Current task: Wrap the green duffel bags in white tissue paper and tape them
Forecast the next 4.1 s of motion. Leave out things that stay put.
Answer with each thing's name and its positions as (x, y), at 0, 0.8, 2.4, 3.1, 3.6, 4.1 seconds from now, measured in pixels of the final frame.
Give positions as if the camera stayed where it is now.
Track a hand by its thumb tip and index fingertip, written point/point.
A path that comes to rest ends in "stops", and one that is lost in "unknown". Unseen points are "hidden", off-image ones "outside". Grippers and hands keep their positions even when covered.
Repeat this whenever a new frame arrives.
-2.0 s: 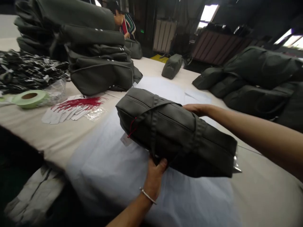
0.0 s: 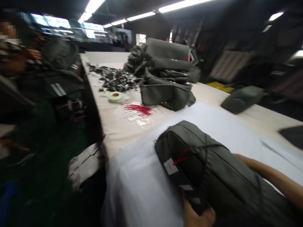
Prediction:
green duffel bag with red-string tag: (218, 177) (205, 167) (207, 164) (196, 140) hidden hidden
white tissue paper sheet: (151, 186) (151, 186) (151, 186) (151, 186) (197, 135) (204, 134)
left hand: (206, 202)/(187, 178) (203, 192)/(196, 183) (213, 160)/(217, 138) (213, 144)/(206, 139) unknown
right hand: (215, 157)/(228, 160) (233, 148)/(222, 155) (221, 144)/(221, 151) (230, 140)/(229, 147) (225, 133)/(226, 131) (229, 135)/(228, 133)

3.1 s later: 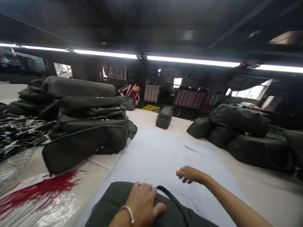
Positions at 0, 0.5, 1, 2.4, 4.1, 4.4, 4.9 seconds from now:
green duffel bag with red-string tag: (147, 211) hidden hidden outside outside outside outside
white tissue paper sheet: (163, 183) (148, 184) (154, 179) (178, 219) outside stops
right hand: (175, 172)/(178, 179) (172, 154)/(172, 151) (174, 155)/(173, 154) outside unknown

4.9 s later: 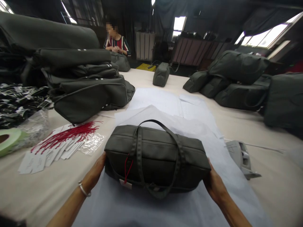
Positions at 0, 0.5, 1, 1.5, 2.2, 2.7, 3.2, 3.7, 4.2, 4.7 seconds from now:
white tissue paper sheet: (159, 202) (159, 202) (149, 118) (142, 107) (162, 147) (164, 157) (150, 155) (148, 155) (147, 154) (167, 195)
left hand: (107, 153)/(112, 148) (121, 123)/(116, 107) (128, 101)/(128, 103) (94, 107)/(96, 109) (44, 159)/(53, 146) (132, 154)/(143, 146) (135, 171)/(142, 158) (135, 178)/(141, 164) outside outside
right hand: (207, 160)/(198, 156) (195, 132)/(200, 119) (170, 118)/(169, 117) (191, 123)/(187, 118) (204, 193)/(190, 187) (199, 195)/(185, 186) (224, 213)/(226, 197) (188, 165)/(188, 145) (176, 170)/(178, 152) (194, 180)/(190, 170)

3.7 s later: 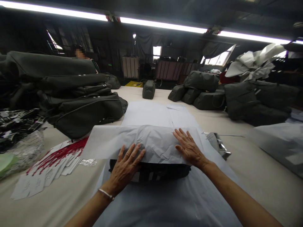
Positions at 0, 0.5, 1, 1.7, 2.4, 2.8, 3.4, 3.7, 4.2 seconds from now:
white tissue paper sheet: (149, 145) (149, 146) (161, 157) (179, 191) (184, 212) (183, 196) (161, 157) (156, 152) (154, 156)
left hand: (142, 165)/(145, 151) outside outside outside unknown
right hand: (177, 146)/(175, 132) (171, 154)/(169, 139) (182, 154)/(179, 148) (179, 164)/(178, 146) (185, 156)/(178, 152) (183, 154)/(178, 152) (191, 140)/(181, 135) (219, 159)/(213, 147) (214, 162)/(211, 159)

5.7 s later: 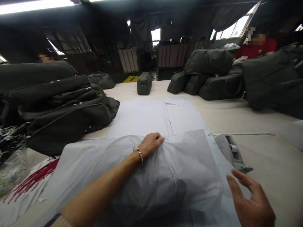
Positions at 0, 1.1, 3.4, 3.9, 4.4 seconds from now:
white tissue paper sheet: (144, 173) (131, 175) (126, 151) (132, 153) (129, 161)
left hand: (163, 138)/(161, 144) (165, 134)/(165, 140) (129, 151)/(129, 164) unknown
right hand: (223, 176)/(225, 171) (173, 188)/(179, 196) (162, 147)/(165, 150) (163, 147)/(167, 146) (161, 148)/(165, 146)

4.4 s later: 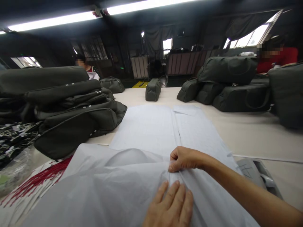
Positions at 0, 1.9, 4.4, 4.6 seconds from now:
white tissue paper sheet: (130, 186) (171, 181) hidden outside
left hand: (193, 221)/(193, 198) (171, 207)/(177, 181) unknown
right hand: (171, 172)/(176, 169) (288, 198)/(282, 199) unknown

